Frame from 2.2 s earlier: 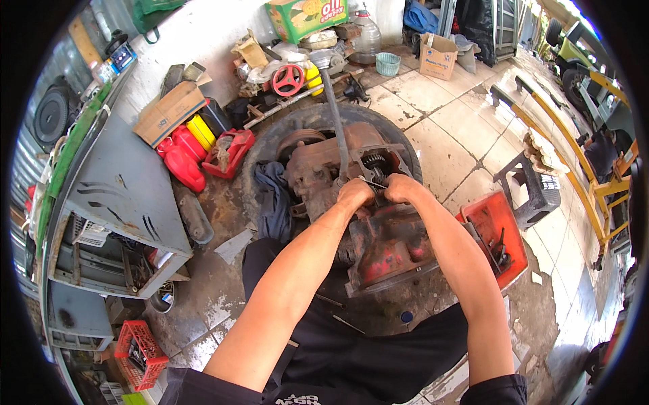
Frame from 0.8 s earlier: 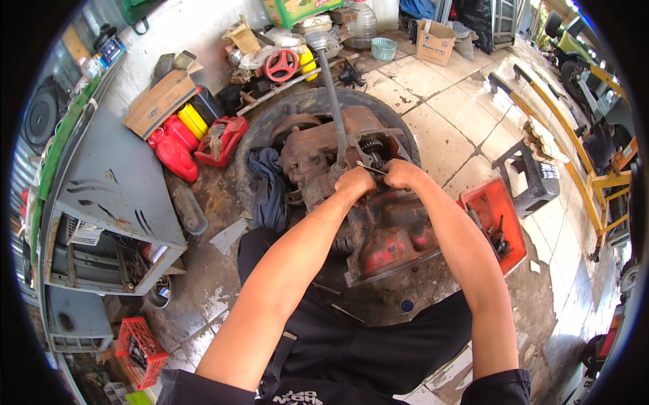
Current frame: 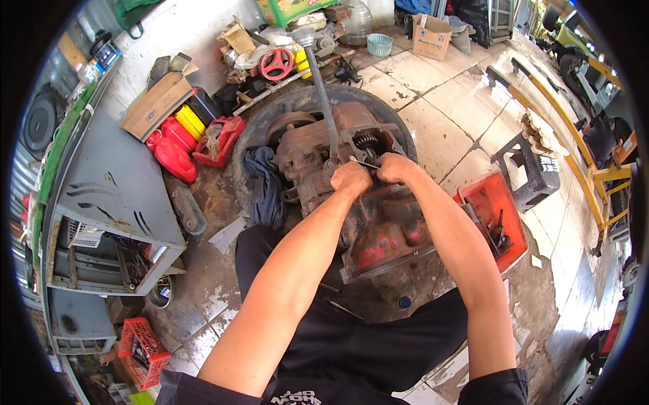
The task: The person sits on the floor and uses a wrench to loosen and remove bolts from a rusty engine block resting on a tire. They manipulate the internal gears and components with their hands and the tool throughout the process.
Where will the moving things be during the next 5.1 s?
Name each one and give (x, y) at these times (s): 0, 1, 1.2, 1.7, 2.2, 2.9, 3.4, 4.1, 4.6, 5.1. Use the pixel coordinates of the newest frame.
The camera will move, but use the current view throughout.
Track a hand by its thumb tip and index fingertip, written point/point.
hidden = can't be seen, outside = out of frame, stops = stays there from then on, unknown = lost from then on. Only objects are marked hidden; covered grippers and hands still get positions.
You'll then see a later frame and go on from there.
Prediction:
left hand: (367, 180)/(355, 178) (362, 181)/(354, 178) (360, 183)/(354, 179) (360, 180)/(353, 177) (361, 182)/(353, 179) (364, 181)/(356, 176) (365, 181)/(355, 177) (359, 183)/(355, 181) (355, 186)/(358, 179) (351, 191)/(357, 181)

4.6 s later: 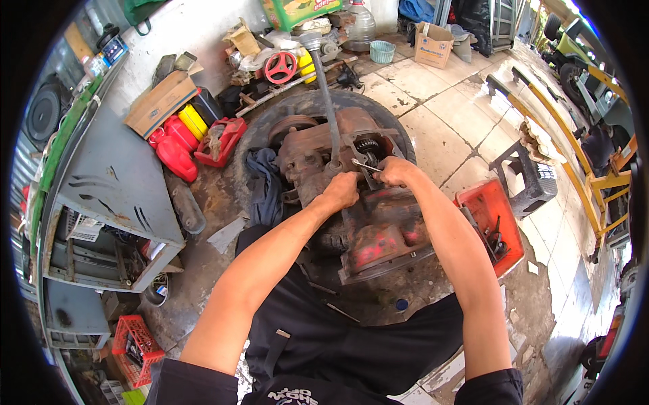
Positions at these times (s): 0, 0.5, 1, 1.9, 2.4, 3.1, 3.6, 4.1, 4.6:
silver combination wrench: (376, 170) (376, 171) (377, 170) (379, 159) (386, 128) (497, 209) (525, 219) (484, 228) (489, 213)
left hand: (356, 190)/(359, 183) (351, 194)/(358, 185) (352, 189)/(354, 181) (345, 192)/(345, 178) (348, 168)/(362, 177) (487, 198)/(472, 184) (502, 233)/(494, 219) (469, 250)/(471, 235) (472, 259)/(476, 247)
right hand: (373, 177)/(381, 180) (374, 178)/(383, 182) (375, 177)/(383, 180) (375, 164)/(383, 162) (378, 134)/(392, 142) (492, 190)/(486, 190) (520, 209)/(515, 214) (481, 228)/(481, 230) (486, 213)/(487, 210)

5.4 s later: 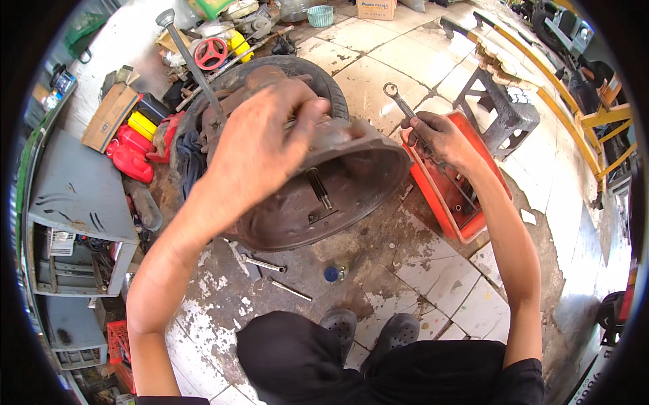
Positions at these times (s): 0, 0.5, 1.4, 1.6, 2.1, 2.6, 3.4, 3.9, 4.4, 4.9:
silver combination wrench: (413, 118) (380, 104) (350, 83) (343, 85) (329, 89) (341, 86) (360, 93) (366, 101) (359, 120) (357, 98)
left hand: (323, 123)/(318, 112) (314, 102)/(317, 95) (311, 114)/(315, 101) (314, 115)/(317, 100) (317, 122)/(320, 106) (317, 119)/(323, 115) (321, 126)/(327, 123) (326, 127)/(328, 127) (313, 112)/(316, 113) (318, 120)/(326, 120)
right hand: (412, 120)/(407, 131) (376, 109)/(382, 107) (345, 79)/(347, 86) (339, 83)/(339, 89) (329, 97)/(326, 95) (338, 89)/(337, 93) (360, 87)/(352, 94) (375, 99)/(374, 97) (375, 117)/(364, 113) (370, 95)/(366, 97)

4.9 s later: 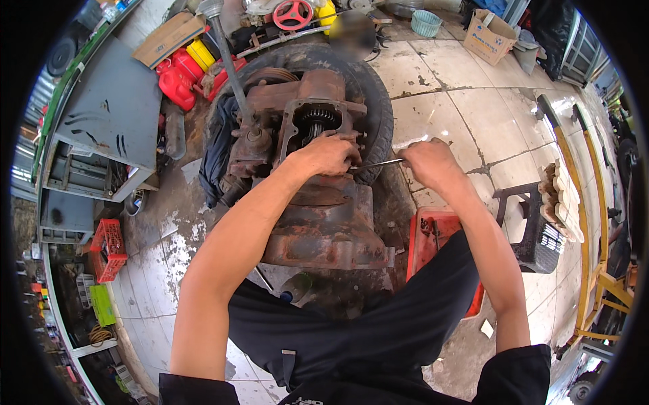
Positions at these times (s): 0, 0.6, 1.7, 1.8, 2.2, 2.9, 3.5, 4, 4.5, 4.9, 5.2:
silver combination wrench: (396, 160) (398, 168) (397, 169) (392, 173) (394, 166) (387, 161) (361, 148) (366, 153) stops
left hand: (348, 163)/(358, 163) (345, 163)/(351, 161) (350, 171)/(352, 159) (352, 171)/(349, 161) (351, 173)/(343, 168) (351, 175)/(346, 165) (337, 185)/(329, 158) stops
right hand: (410, 164)/(407, 163) (419, 171)/(418, 169) (410, 179)/(412, 173) (400, 184)/(402, 178) (400, 179)/(402, 173) (390, 175)/(393, 178) (347, 168)/(355, 173) (349, 165)/(356, 173) (349, 168)/(354, 173) stops

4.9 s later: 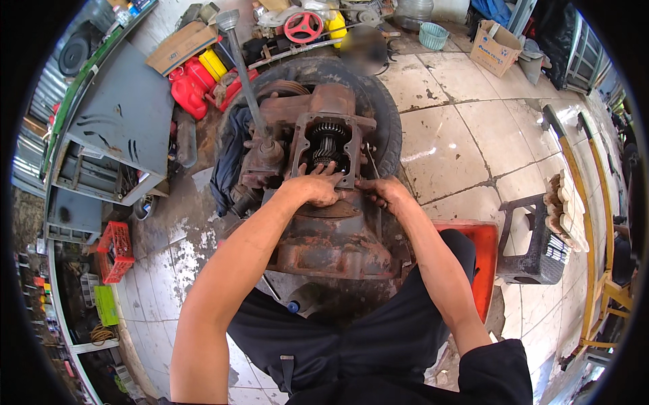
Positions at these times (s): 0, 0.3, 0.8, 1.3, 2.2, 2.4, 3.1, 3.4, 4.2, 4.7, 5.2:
silver combination wrench: (374, 170) (374, 169) (374, 169) (372, 167) (403, 171) (402, 176) (388, 170) (391, 171) (387, 170) (393, 187) (397, 179)
right hand: (357, 183)/(362, 186) (360, 182)/(362, 185) (357, 181)/(360, 185) (356, 179)/(365, 189) (411, 179)/(414, 179) (414, 177)/(416, 174) (398, 171)/(404, 173) (401, 173)/(404, 173) (394, 171)/(399, 172) (400, 191)/(396, 185) (403, 181)/(400, 179)

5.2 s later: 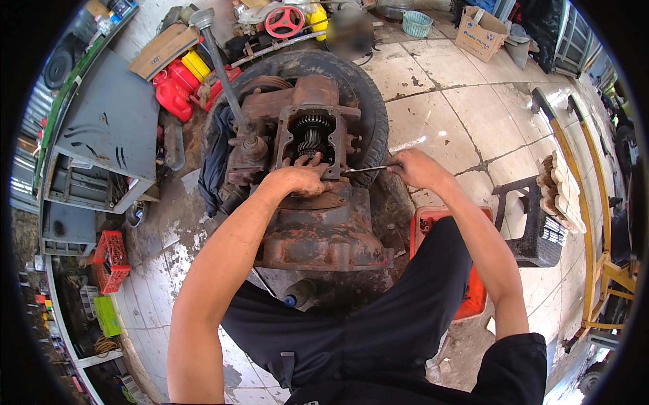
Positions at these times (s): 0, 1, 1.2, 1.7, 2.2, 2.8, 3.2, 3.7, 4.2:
silver combination wrench: (384, 167) (383, 170) (378, 155) (379, 171) (378, 181) (375, 181) (383, 161) (399, 161) (374, 182)
right hand: (391, 169)/(387, 167) (391, 172)/(390, 169) (375, 158)/(376, 159) (388, 175)/(386, 169) (383, 185)/(380, 180) (375, 185)/(373, 180) (383, 163)/(385, 162) (401, 163)/(399, 160) (379, 187)/(374, 181)

